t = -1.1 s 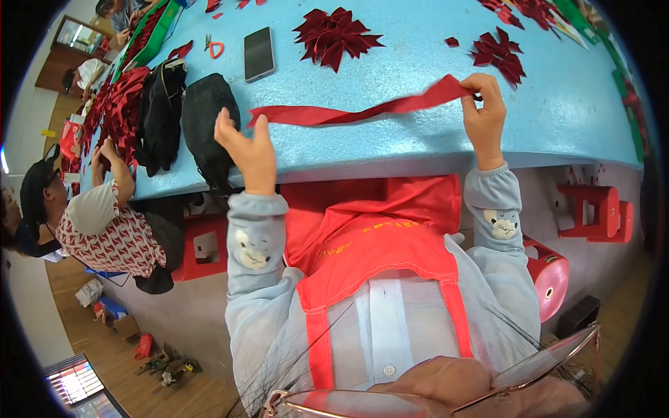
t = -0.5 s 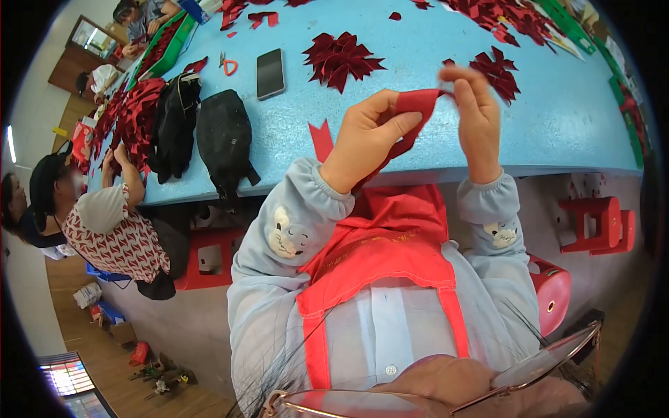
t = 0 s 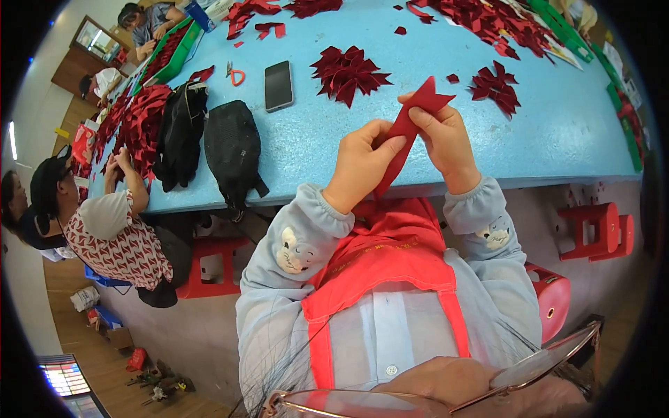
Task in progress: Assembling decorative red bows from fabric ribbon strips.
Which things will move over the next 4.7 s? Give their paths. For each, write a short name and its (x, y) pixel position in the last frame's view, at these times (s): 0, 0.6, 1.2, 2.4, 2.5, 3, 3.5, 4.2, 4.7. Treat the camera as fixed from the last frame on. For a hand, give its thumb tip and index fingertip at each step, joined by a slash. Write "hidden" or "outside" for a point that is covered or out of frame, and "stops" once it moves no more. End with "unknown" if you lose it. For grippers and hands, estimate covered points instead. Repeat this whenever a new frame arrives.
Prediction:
long red ribbon strip: (401, 141) (387, 142) (365, 109) (358, 96) (360, 98) (358, 104) (356, 97) (346, 102) (339, 93)
left hand: (402, 138)/(400, 124) (379, 104)/(388, 98) (354, 72)/(363, 57) (353, 75)/(345, 60) (351, 73)/(344, 61) (345, 69)/(346, 65) (344, 61)/(342, 59) (336, 76)/(328, 73) (328, 63)/(326, 69)
right hand: (417, 111)/(412, 99) (408, 132)/(392, 121) (384, 121)/(377, 100) (363, 61)/(352, 63) (363, 61)/(352, 66) (363, 68)/(357, 69) (360, 61)/(350, 62) (349, 54)/(341, 55) (338, 34)/(331, 40)

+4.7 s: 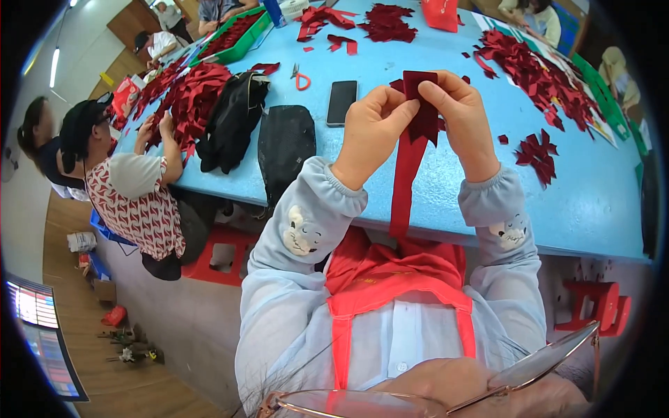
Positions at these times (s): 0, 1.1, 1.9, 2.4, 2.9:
long red ribbon strip: (416, 134) (404, 130) (410, 131) (404, 125) (389, 123)
left hand: (414, 104)/(409, 107) (402, 100)/(398, 103) (417, 89)/(419, 93) (385, 77)/(394, 79) (372, 88)/(382, 88)
right hand: (430, 80)/(420, 82) (435, 70)/(416, 69) (424, 80)/(415, 73) (408, 135)/(398, 128) (417, 125)/(409, 118)

